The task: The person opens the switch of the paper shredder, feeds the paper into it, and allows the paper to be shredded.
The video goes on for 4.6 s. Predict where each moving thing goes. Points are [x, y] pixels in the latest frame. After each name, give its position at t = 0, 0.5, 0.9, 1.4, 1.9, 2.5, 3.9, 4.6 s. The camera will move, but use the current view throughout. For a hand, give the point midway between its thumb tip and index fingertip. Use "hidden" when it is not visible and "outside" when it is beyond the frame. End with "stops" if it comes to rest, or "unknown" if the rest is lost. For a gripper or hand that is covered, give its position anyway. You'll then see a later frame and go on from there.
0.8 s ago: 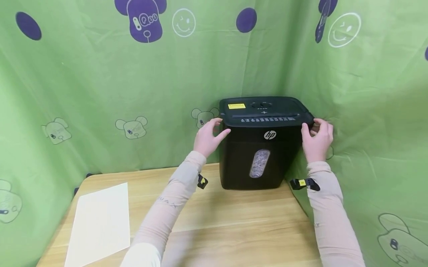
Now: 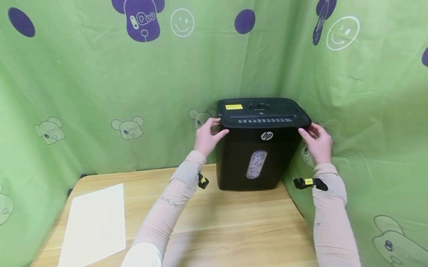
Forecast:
black HP paper shredder: [259, 143] [254, 144] [244, 145] [226, 146] [207, 146] [187, 146] stops
left hand: [235, 125] [229, 125] [217, 126] [197, 127] [176, 128] [153, 130] stops
right hand: [312, 126] [309, 128] [298, 130] [279, 130] [257, 128] [235, 127] [242, 110] [206, 89]

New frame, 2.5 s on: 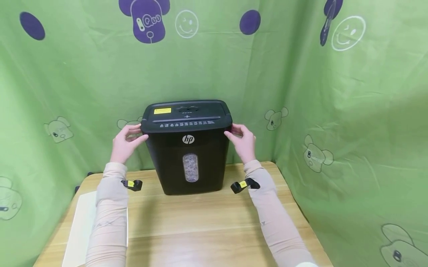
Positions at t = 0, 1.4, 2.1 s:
right hand: [238, 128] [245, 111] [209, 90]

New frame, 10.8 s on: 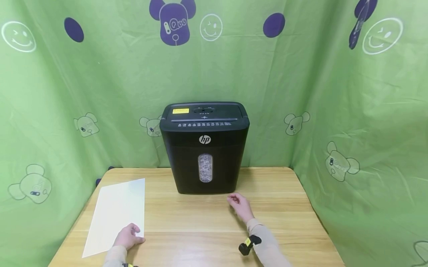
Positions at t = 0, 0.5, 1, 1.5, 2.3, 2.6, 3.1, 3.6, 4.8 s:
white printed paper sheet with blue scribble: [118, 213] [117, 214] [119, 212] [126, 202] [133, 207] [136, 205] [146, 203] [158, 200] [174, 187]
left hand: [154, 234] [152, 233] [146, 231] [124, 215] [115, 203] [121, 199] [134, 193] [141, 188] [145, 184]
right hand: [237, 197] [230, 198] [226, 199] [217, 195] [198, 189] [193, 191] [192, 193] [197, 193] [221, 186]

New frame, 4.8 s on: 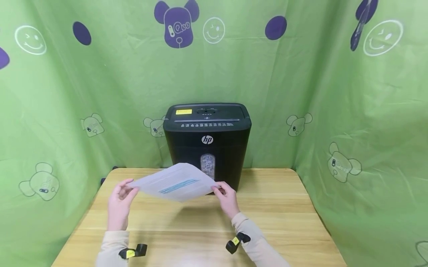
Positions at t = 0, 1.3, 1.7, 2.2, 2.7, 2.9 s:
white printed paper sheet with blue scribble: [177, 184] [206, 163] [208, 166] [210, 147] [208, 123] [207, 112]
left hand: [148, 183] [193, 169] [195, 162] [192, 153] [188, 132] [186, 121]
right hand: [223, 186] [244, 174] [249, 163] [250, 153] [252, 131] [251, 121]

